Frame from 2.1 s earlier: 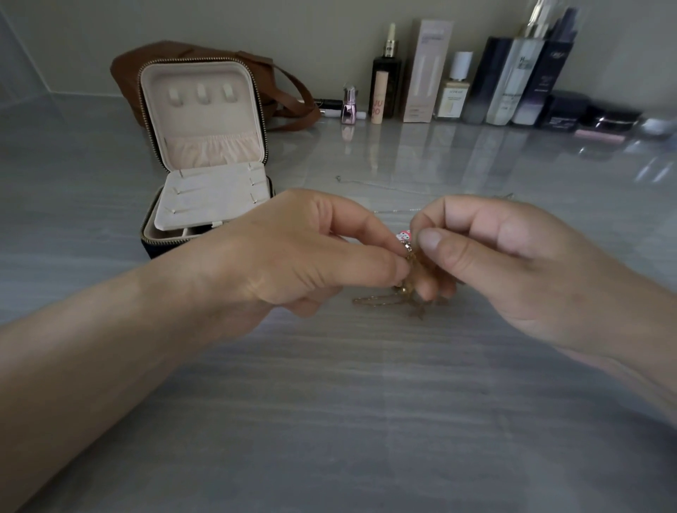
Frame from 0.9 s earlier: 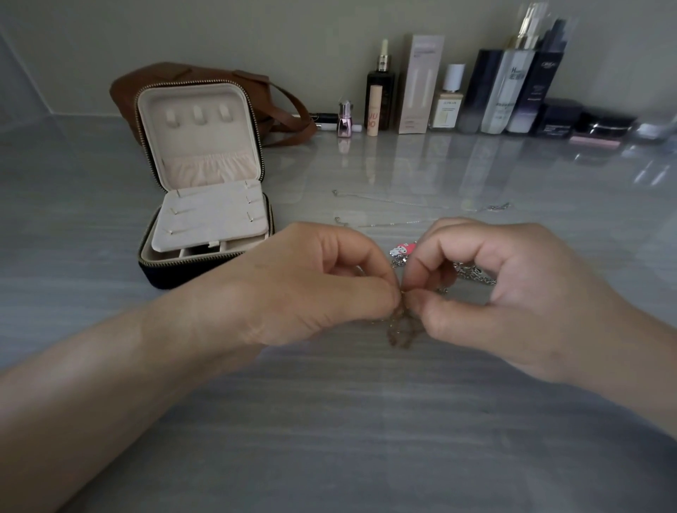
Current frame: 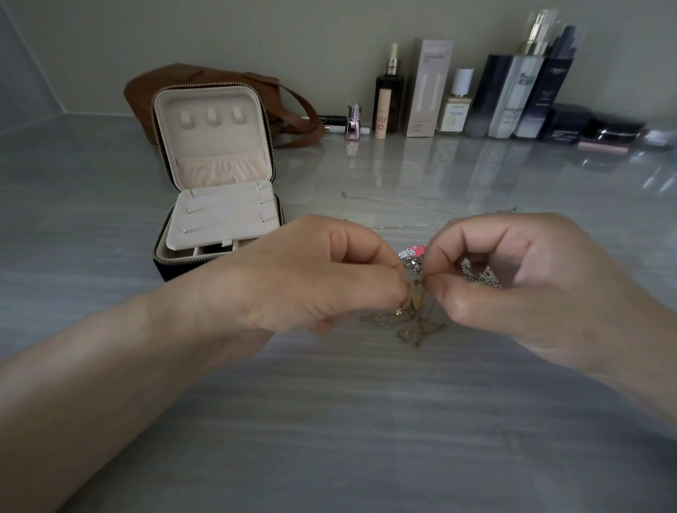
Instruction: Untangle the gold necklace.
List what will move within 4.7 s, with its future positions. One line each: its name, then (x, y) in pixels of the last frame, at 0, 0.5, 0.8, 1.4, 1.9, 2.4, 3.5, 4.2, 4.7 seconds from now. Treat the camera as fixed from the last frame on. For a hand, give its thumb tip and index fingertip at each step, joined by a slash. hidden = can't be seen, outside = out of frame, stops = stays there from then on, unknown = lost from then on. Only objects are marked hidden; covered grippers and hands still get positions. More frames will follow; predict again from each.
gold chain necklace with pendant: (415, 310) (412, 308) (407, 322) (404, 321) (400, 318) (399, 321) (405, 316) (407, 320) (403, 316)
left hand: (402, 308)/(413, 311) (402, 292)/(420, 310) (425, 300)/(401, 316) (412, 296)/(400, 320) (403, 294)/(401, 309) (395, 285)/(395, 298) (389, 276)/(394, 294) (419, 302)/(412, 298) (401, 295)/(399, 298)
right hand: (438, 305)/(410, 293) (436, 303)/(417, 298) (397, 327)/(396, 306) (411, 337)/(399, 316) (411, 338)/(393, 318) (407, 314)/(375, 293) (409, 314)/(394, 303) (394, 303)/(386, 291) (394, 307)/(395, 300)

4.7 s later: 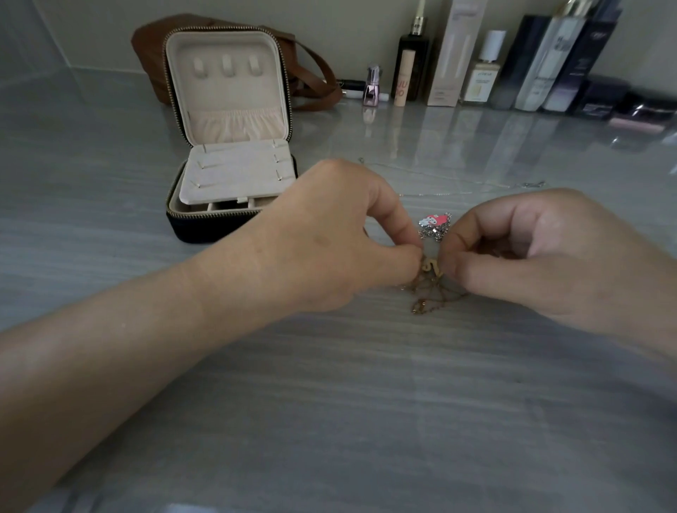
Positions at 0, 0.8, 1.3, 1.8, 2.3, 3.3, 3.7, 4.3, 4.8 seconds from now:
gold chain necklace with pendant: (428, 279) (430, 280) (432, 278) (433, 275) (431, 274) (433, 271) (436, 271) (438, 270) (441, 269)
left hand: (429, 257)/(425, 261) (438, 252)/(439, 257) (435, 245)/(433, 249) (425, 247)/(424, 252) (434, 248)/(441, 253) (429, 225)/(425, 228) (437, 211)/(437, 224) (437, 217)/(436, 195) (428, 223)/(439, 203)
right hand: (420, 270)/(420, 262) (430, 265)/(432, 253) (433, 259)/(432, 262) (428, 248)/(452, 255) (434, 242)/(434, 237) (451, 241)/(458, 241) (466, 243)/(461, 233) (458, 260)/(433, 229) (422, 247)/(412, 227)

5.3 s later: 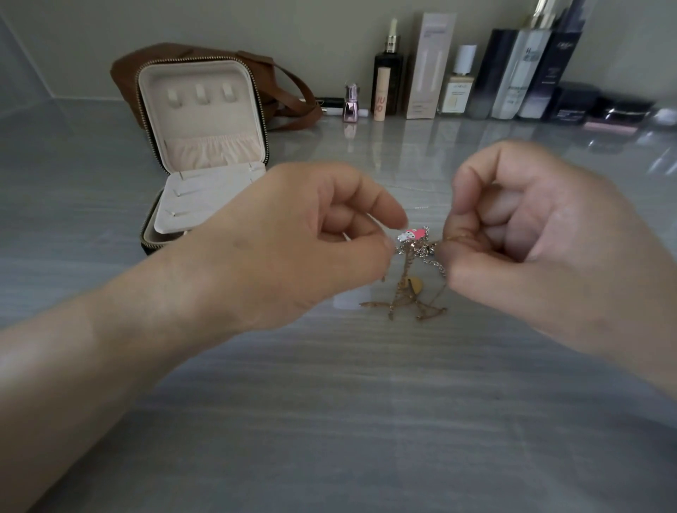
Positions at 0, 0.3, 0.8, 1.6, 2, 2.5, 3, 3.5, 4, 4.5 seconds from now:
gold chain necklace with pendant: (409, 290) (409, 292) (407, 292) (409, 296) (404, 295) (419, 286) (437, 270) (414, 278) (413, 279) (418, 283)
left hand: (408, 250)/(416, 229) (410, 272)/(440, 258) (400, 271)/(436, 250) (390, 287)/(428, 301) (387, 280)/(433, 287) (391, 302)/(424, 309) (416, 282)/(421, 289) (415, 273)/(428, 254) (411, 224)/(429, 211) (403, 243)/(422, 274)
right hand: (434, 265)/(448, 225) (435, 264)/(456, 224) (415, 281)/(412, 247) (450, 235)/(443, 223) (404, 315)/(391, 289) (447, 306)/(436, 278) (479, 250)/(437, 273) (488, 240)/(416, 232) (449, 265)/(447, 234) (470, 210)/(477, 198)

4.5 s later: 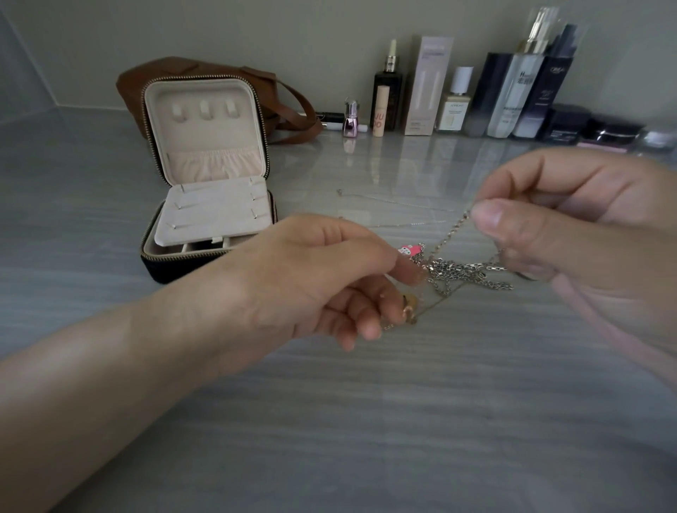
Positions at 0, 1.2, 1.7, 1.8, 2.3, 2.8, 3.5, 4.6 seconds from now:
left hand: (399, 262)/(417, 293) (389, 270)/(402, 282) (407, 284)/(411, 286) (412, 288)/(416, 289) (407, 287)/(403, 278) (397, 281)/(394, 279) (384, 249)/(395, 277) (392, 264)/(384, 271)
right hand: (463, 235)/(470, 223) (500, 220)/(506, 242) (446, 345)/(434, 327) (408, 308)/(404, 271) (394, 278)/(401, 256) (402, 279)/(422, 280) (414, 274)/(415, 279) (407, 265)/(412, 267)

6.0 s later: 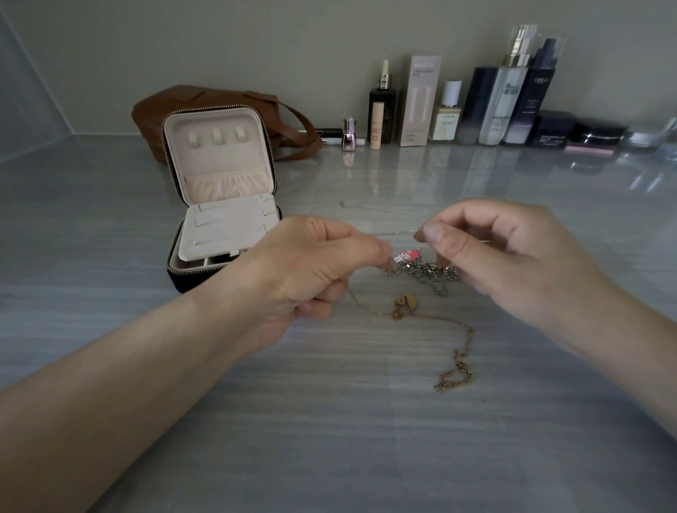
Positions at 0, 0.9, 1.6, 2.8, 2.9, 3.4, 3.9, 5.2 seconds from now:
left hand: (395, 257)/(391, 276) (405, 268)/(405, 282) (411, 260)/(412, 272) (402, 261)/(400, 276) (401, 263)/(399, 276) (396, 260)/(391, 273) (394, 262)/(396, 275) (394, 281)/(411, 287)
right hand: (431, 230)/(406, 240) (402, 261)/(401, 275) (417, 254)/(410, 266) (409, 255)/(403, 264) (410, 259)/(404, 269) (408, 258)/(401, 260) (401, 260)/(404, 270) (412, 293)/(404, 283)

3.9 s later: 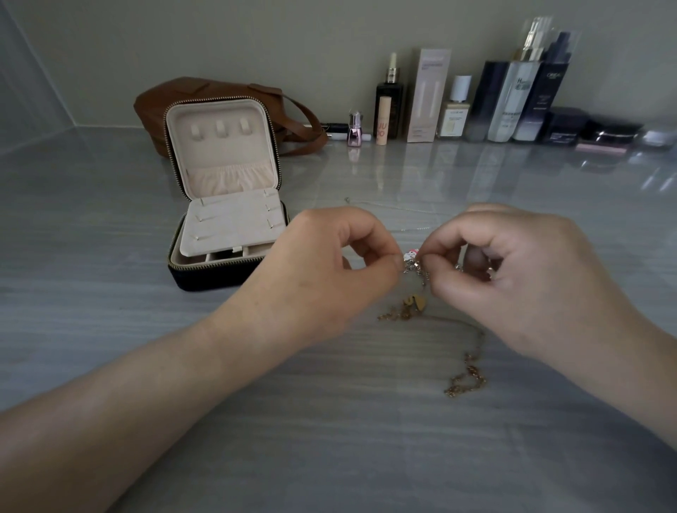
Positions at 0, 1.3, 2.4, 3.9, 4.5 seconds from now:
gold chain necklace with pendant: (413, 307) (410, 309) (389, 334) (404, 327) (404, 325)
left hand: (403, 260)/(405, 274) (403, 280)/(421, 287) (365, 300)/(372, 296) (397, 333)/(388, 326) (389, 323)/(389, 321)
right hand: (411, 258)/(413, 269) (422, 294)/(413, 283) (383, 322)/(391, 333) (388, 312)/(387, 312) (395, 317)/(398, 322)

